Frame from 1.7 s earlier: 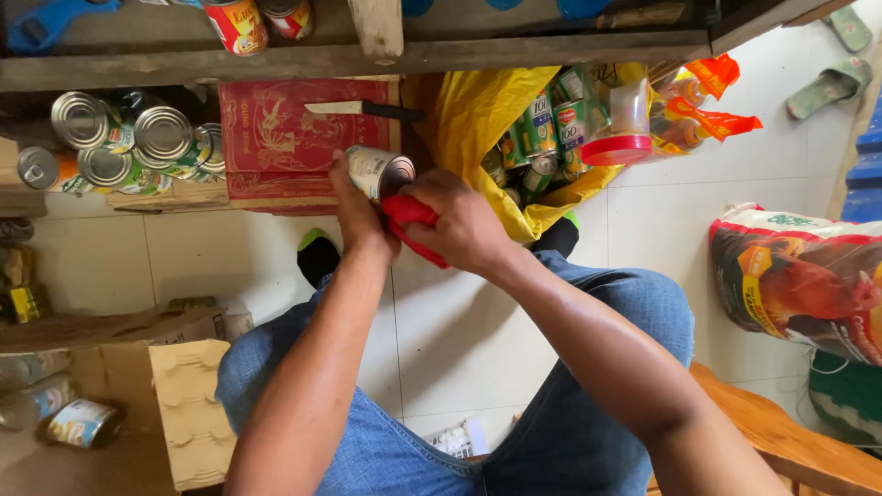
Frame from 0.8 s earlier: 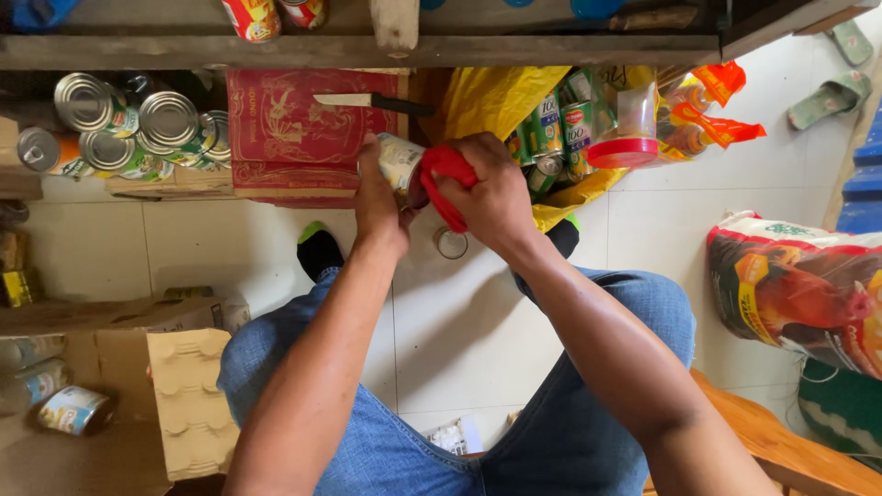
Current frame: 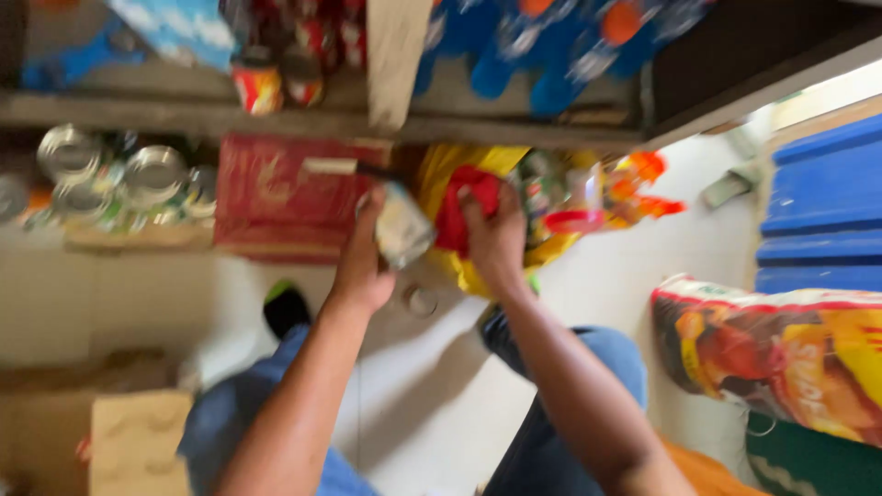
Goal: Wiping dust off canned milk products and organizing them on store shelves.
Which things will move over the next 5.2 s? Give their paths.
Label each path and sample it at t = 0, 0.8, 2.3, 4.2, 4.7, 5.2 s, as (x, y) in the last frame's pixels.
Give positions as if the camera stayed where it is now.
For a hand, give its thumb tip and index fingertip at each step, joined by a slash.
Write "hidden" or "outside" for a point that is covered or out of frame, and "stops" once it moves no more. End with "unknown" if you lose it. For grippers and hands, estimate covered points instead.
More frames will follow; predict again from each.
blue-and-white labeled milk can: (401, 227) (419, 240) outside outside stops
red wiping cloth: (464, 207) (408, 186) outside hidden hidden (434, 407)
left hand: (374, 188)/(389, 193) (437, 209)/(419, 205) (787, 16)/outside unknown
right hand: (460, 189)/(473, 187) (452, 211)/(453, 172) outside (669, 184)/(654, 153) unknown

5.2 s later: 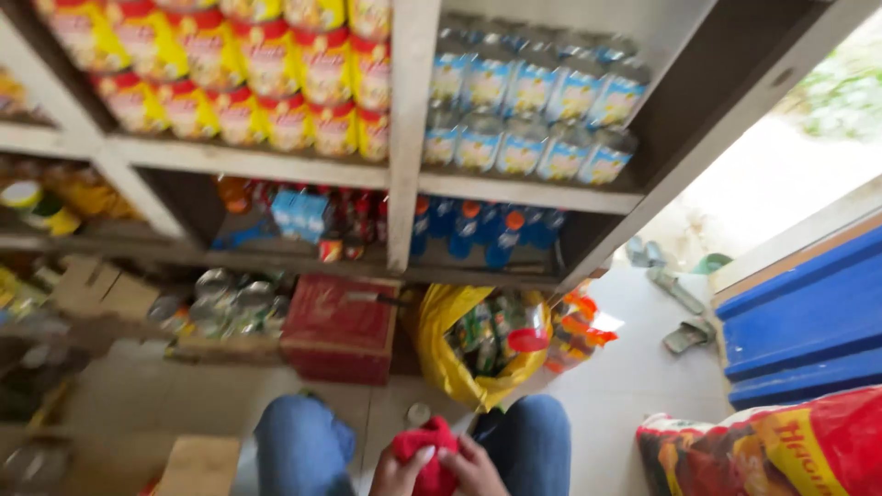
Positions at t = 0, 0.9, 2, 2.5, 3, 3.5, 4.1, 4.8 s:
red wiping cloth: (429, 453) (460, 478) hidden (489, 394) (472, 369) (455, 367) (453, 387) (452, 382)
blue-and-white labeled milk can: hidden outside (89, 469) (382, 380) (486, 389) (473, 394) (450, 390) hidden
left hand: (425, 458)/(427, 440) (406, 446)/(406, 431) (148, 467)/(122, 484) (381, 415)/(356, 388) (464, 382)/(456, 372) (445, 383)/(451, 382) (429, 380)/(440, 377) (430, 370)/(439, 372)
right hand: (442, 458)/(437, 445) outside/(513, 488) unknown

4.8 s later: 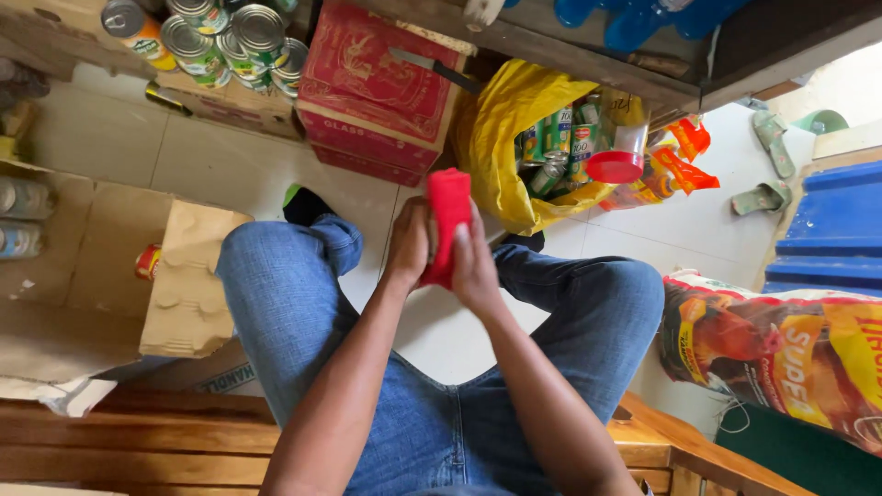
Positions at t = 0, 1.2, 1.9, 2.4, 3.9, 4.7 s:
red wiping cloth: (446, 220) (435, 244) (454, 262) (458, 257) (454, 241) (442, 221)
left hand: (420, 199)/(432, 201) (404, 207)/(411, 210) (423, 212)/(430, 220) (423, 209)/(429, 218) (408, 205)/(421, 205) (423, 203)/(424, 215)
right hand: (455, 232)/(463, 201) (426, 253)/(455, 211) (475, 225)/(444, 241) (478, 224)/(443, 242) (467, 224)/(439, 250) (439, 229)/(460, 201)

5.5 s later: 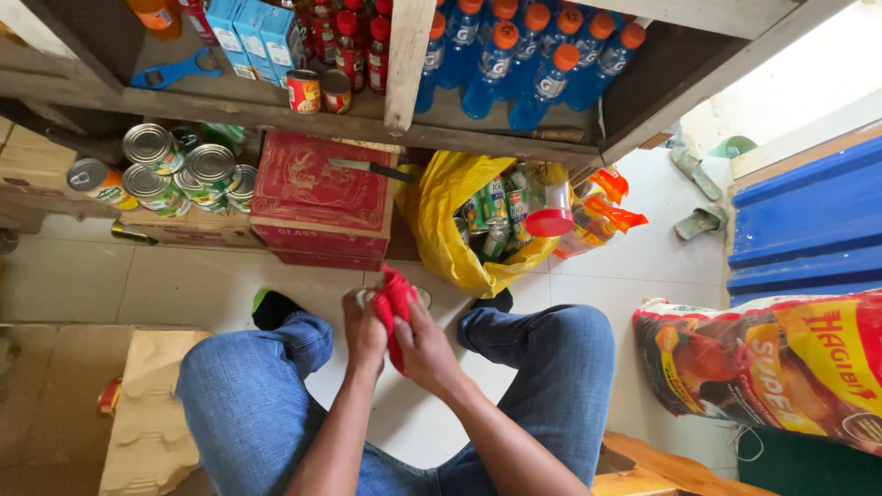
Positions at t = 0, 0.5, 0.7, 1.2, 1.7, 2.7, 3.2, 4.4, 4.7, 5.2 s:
red wiping cloth: (395, 306) (405, 307) (413, 307) (413, 305) (418, 306) (448, 299) (447, 288) (369, 309) (387, 267) (383, 263)
blue-and-white labeled milk can: (368, 302) (378, 299) (384, 297) (384, 293) (392, 298) (386, 291) (402, 302) (369, 292) (396, 320) (394, 313)
left hand: (372, 286)/(369, 286) (385, 283)/(379, 283) (395, 279)/(388, 277) (398, 279)/(388, 275) (407, 282)/(400, 280) (373, 266)/(371, 282) (388, 277)/(388, 293) (366, 282)/(385, 279) (381, 290)/(396, 294) (378, 279)/(387, 289)
right hand: (390, 319)/(400, 288) (400, 312)/(405, 286) (408, 304)/(410, 286) (411, 296)/(409, 281) (408, 301)/(417, 281) (495, 274)/(469, 263) (471, 259)/(491, 219) (371, 333)/(367, 303) (391, 286)/(392, 267) (392, 283)/(390, 261)

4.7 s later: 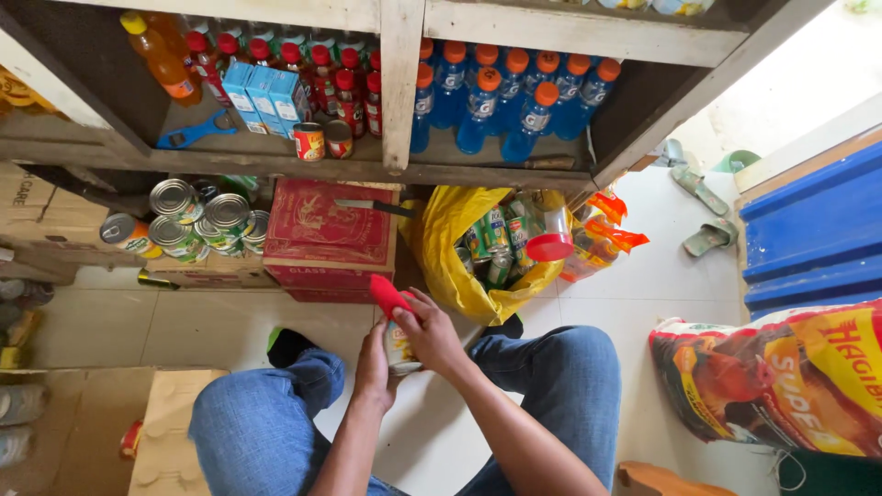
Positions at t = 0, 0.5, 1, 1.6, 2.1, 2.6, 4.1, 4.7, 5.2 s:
red wiping cloth: (389, 295) (385, 291) (387, 300) (381, 296) (390, 299) (395, 299) (388, 315) (395, 333) (385, 325)
blue-and-white labeled milk can: (400, 346) (398, 339) (390, 331) (369, 319) (377, 320) (381, 321) hidden (389, 332) (370, 319)
left hand: (384, 318)/(400, 320) (381, 307)/(391, 316) (372, 298)/(393, 310) (350, 275)/(360, 280) (358, 279)/(368, 283) (360, 281)/(369, 290) (379, 292)/(387, 298) (378, 300)/(388, 308) (355, 291)/(369, 300)
right hand: (393, 313)/(394, 295) (393, 310)/(391, 289) (393, 317)/(393, 293) (577, 417)/(525, 365) unknown

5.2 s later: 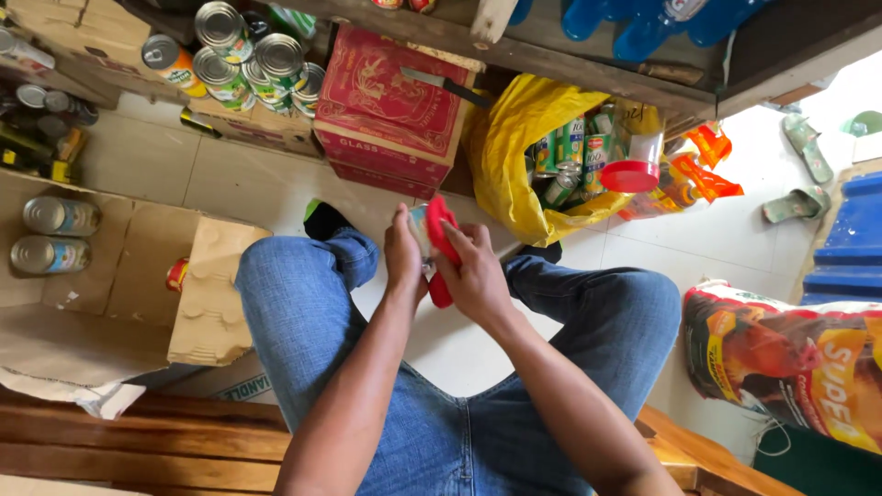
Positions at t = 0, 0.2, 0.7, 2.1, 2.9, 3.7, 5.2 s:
red wiping cloth: (441, 244) (450, 239) (454, 247) (469, 238) (453, 254) (456, 223) (512, 213)
blue-and-white labeled milk can: (423, 234) (432, 235) (439, 252) (444, 243) (428, 251) (435, 240) (466, 254)
left hand: (414, 201)/(425, 213) (415, 200)/(425, 211) (426, 207)/(433, 224) (444, 215)/(440, 217) (430, 217)/(430, 224) (433, 208)/(442, 211) (456, 225)/(474, 214)
right hand: (439, 254)/(444, 224) (450, 240)/(447, 205) (453, 255)/(445, 225) (467, 219)/(473, 197) (444, 233)/(459, 225) (453, 221)/(462, 189) (494, 202)/(528, 175)

